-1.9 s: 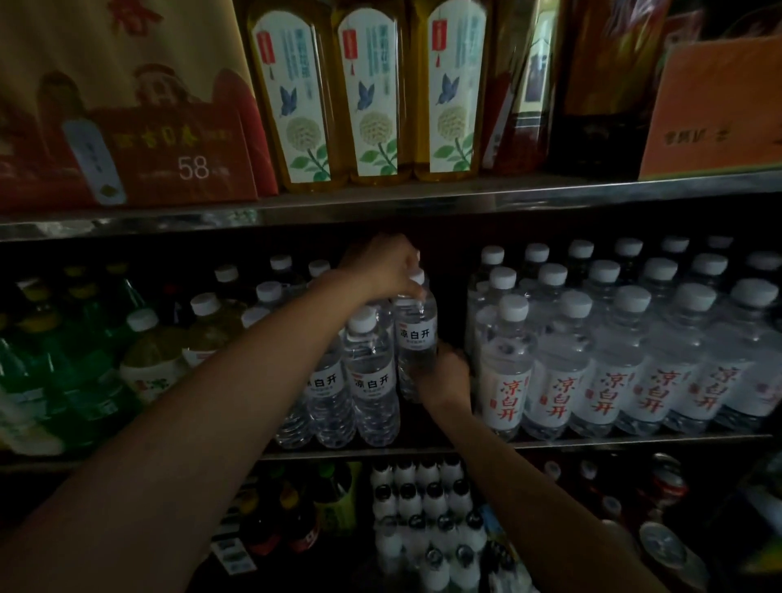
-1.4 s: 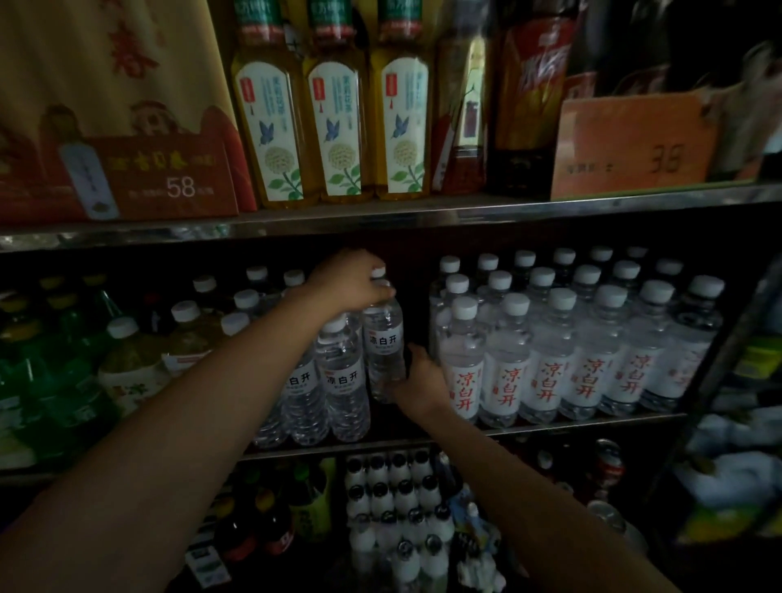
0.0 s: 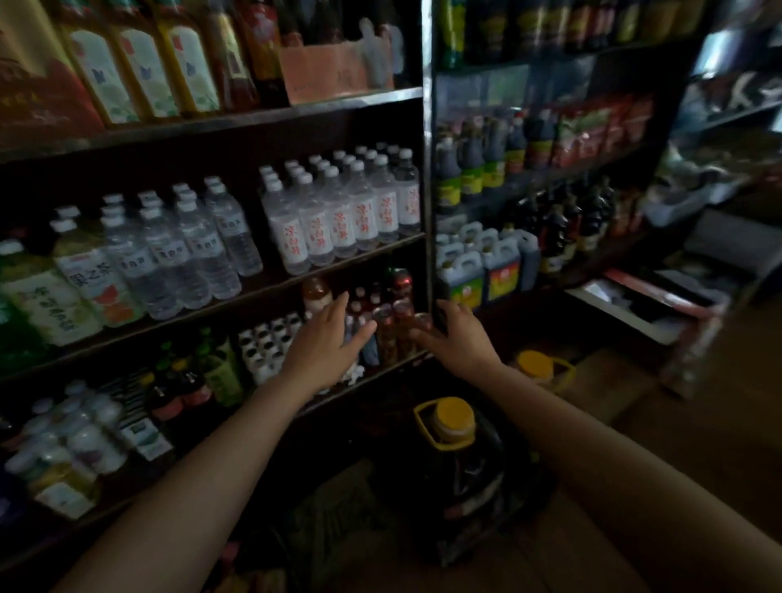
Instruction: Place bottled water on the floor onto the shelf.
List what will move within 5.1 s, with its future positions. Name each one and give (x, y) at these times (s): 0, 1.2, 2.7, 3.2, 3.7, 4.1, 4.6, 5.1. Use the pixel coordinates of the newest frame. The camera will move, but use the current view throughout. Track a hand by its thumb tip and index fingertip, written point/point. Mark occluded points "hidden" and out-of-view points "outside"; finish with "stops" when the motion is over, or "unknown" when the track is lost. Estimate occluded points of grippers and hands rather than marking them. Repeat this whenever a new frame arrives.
clear water bottle with white label: hidden outside outside outside (459, 447) (355, 354) (278, 264) (247, 241)
left hand: (376, 321)/(348, 289) outside outside (574, 538)/(557, 543) (452, 362)/(458, 369) (341, 280)/(344, 285) (267, 212)/(264, 198) (243, 199)/(228, 195)
right hand: (411, 331)/(439, 302) outside outside outside/(563, 592) (463, 463)/(445, 451) (349, 378)/(346, 368) (281, 290)/(280, 280) (250, 266)/(261, 249)

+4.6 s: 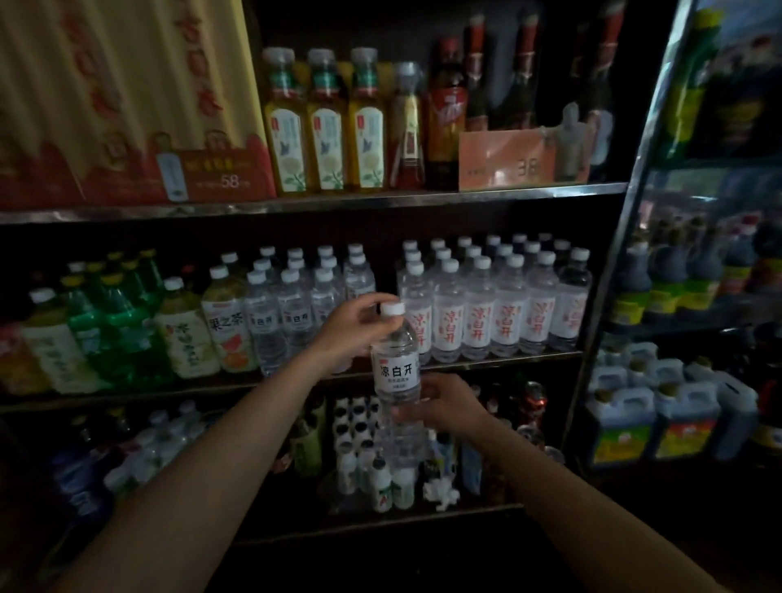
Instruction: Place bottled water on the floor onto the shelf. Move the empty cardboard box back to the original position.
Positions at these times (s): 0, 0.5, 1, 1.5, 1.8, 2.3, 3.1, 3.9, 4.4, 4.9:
clear water bottle with white label: (398, 383) (371, 327) (364, 315) (364, 315) (363, 316) (363, 316) hidden hidden hidden hidden
left hand: (403, 317)/(404, 297) (381, 284)/(367, 274) (374, 273)/(361, 268) (362, 273)/(359, 254) (339, 295)/(324, 265) (169, 420)/(118, 385) unknown
right hand: (392, 413)/(395, 395) (366, 353)/(383, 333) (365, 335)/(375, 318) (363, 332)/(383, 310) (365, 321)/(376, 307) (214, 399)/(229, 352) unknown

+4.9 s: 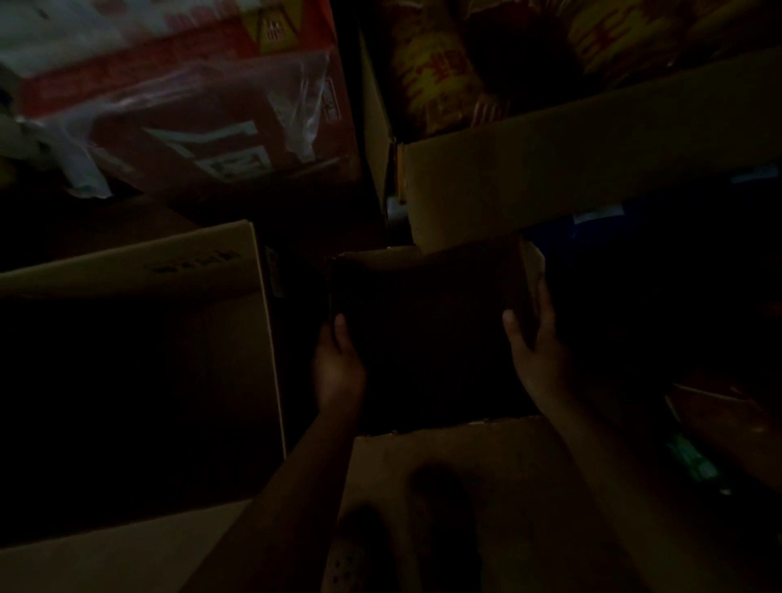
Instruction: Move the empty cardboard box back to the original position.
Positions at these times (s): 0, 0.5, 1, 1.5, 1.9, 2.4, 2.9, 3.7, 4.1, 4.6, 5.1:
small cardboard box with torn edges: (435, 340) (488, 448) hidden hidden hidden hidden hidden hidden hidden hidden hidden
left hand: (337, 317)/(338, 316) (309, 391)/(324, 383) unknown
right hand: (506, 306)/(541, 272) (652, 379)/(703, 317) unknown

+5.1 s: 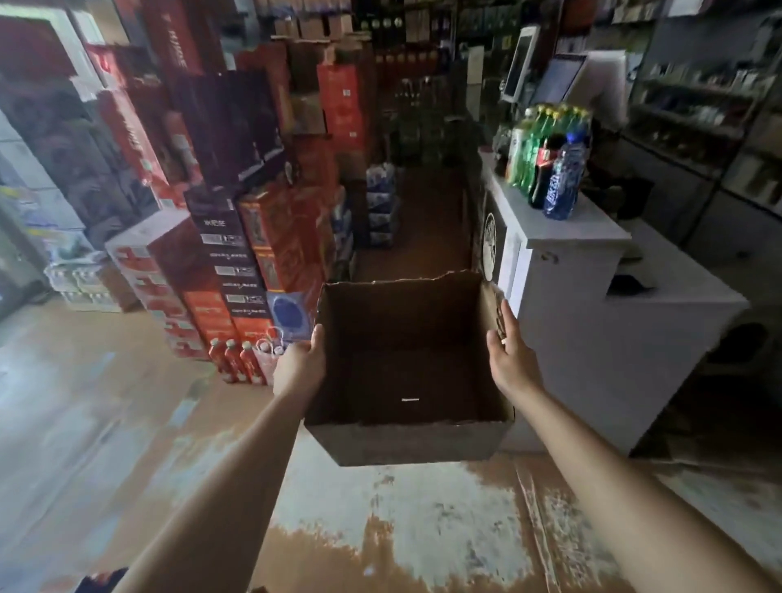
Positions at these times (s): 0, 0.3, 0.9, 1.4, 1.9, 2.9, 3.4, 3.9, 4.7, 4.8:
small cardboard box with torn edges: (409, 367) (409, 281) (399, 199) (402, 173) (393, 164) (375, 191) (370, 218) (366, 237) stops
left hand: (319, 325)/(321, 354) (344, 252)/(346, 279) (360, 182)/(362, 200) (370, 161)/(373, 174) (366, 160)/(371, 168) (364, 199)/(368, 206) (362, 227)/(365, 233) (358, 245)/(361, 250) (357, 205)/(361, 217) (357, 196)/(360, 205)
right hand: (491, 330)/(504, 301) (464, 252)/(471, 234) (433, 181)/(439, 171) (427, 158)/(432, 151) (411, 150)/(413, 149) (377, 183)/(376, 186) (372, 209)/(370, 213) (370, 230)/(371, 231) (359, 202)/(357, 206) (357, 192)/(356, 196)

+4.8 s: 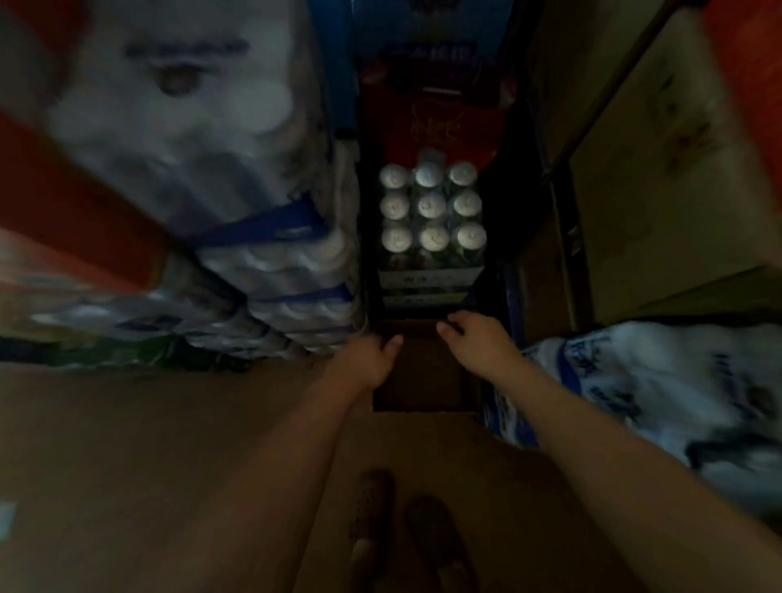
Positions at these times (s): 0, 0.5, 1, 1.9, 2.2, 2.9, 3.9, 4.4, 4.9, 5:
left hand: (401, 330)/(385, 352) (156, 267)/(159, 339) unknown
right hand: (438, 319)/(447, 313) (256, 188)/(325, 244) unknown

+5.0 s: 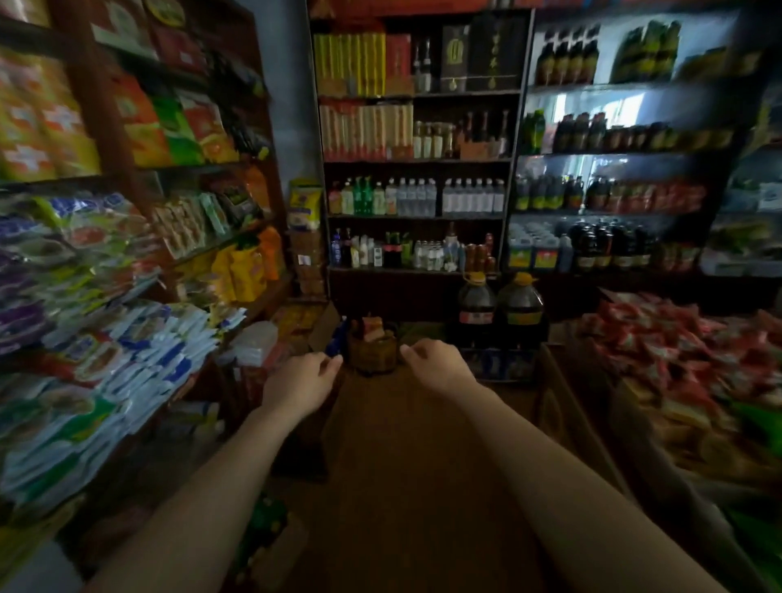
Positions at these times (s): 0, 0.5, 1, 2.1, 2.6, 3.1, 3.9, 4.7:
large empty brown cardboard box: (305, 444) (305, 444) (305, 444) (305, 444) (320, 443) (326, 450) (307, 420) (249, 384)
left hand: (340, 351)/(332, 371) (328, 282)/(322, 298) (302, 268)/(302, 281) (273, 351)/(268, 362) (286, 402)/(273, 413) (280, 422)/(271, 430) (267, 389)/(270, 398) (257, 325)/(257, 339)
right hand: (402, 343)/(408, 356) (357, 277)/(363, 286) (325, 263)/(331, 271) (300, 322)/(302, 326) (307, 367)/(312, 366) (313, 372)/(316, 372) (302, 338)/(306, 340) (253, 284)/(254, 290)

